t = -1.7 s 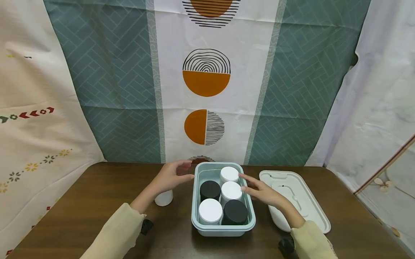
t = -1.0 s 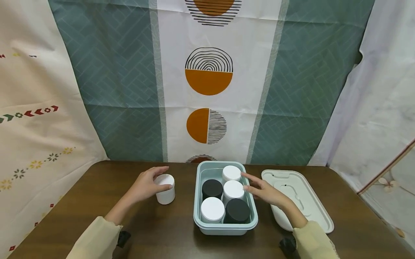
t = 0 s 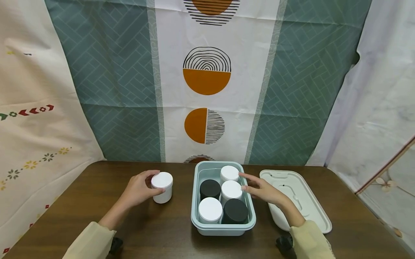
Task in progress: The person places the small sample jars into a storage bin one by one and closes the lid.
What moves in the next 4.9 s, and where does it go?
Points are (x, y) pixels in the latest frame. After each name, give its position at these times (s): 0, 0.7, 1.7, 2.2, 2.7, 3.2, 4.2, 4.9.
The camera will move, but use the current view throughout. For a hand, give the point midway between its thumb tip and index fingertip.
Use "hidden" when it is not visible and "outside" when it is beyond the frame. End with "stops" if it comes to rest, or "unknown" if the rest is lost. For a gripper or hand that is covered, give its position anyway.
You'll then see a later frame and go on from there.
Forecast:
small white jar: (162, 188) (176, 165) (210, 162) (212, 169) (211, 171) (210, 173) stops
left hand: (160, 181) (172, 160) (208, 157) (211, 166) (209, 170) (208, 170) (236, 175) (287, 196)
right hand: (239, 182) (239, 182) (239, 182) (239, 182) (239, 182) (239, 182) (269, 178) (301, 183)

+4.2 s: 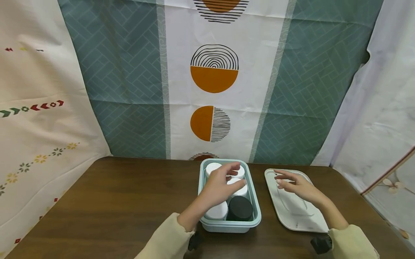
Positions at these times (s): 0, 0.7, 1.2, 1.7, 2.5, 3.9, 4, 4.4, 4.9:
white plastic bin lid: (296, 200) (296, 200) (300, 200) (302, 202) (295, 178) (233, 150) (233, 147) (236, 154) (233, 164)
left hand: (243, 173) (294, 194) (287, 206) unknown
right hand: (275, 177) (306, 182) (314, 193) (323, 200) (317, 174) (261, 155) (262, 155) (266, 159) (260, 161)

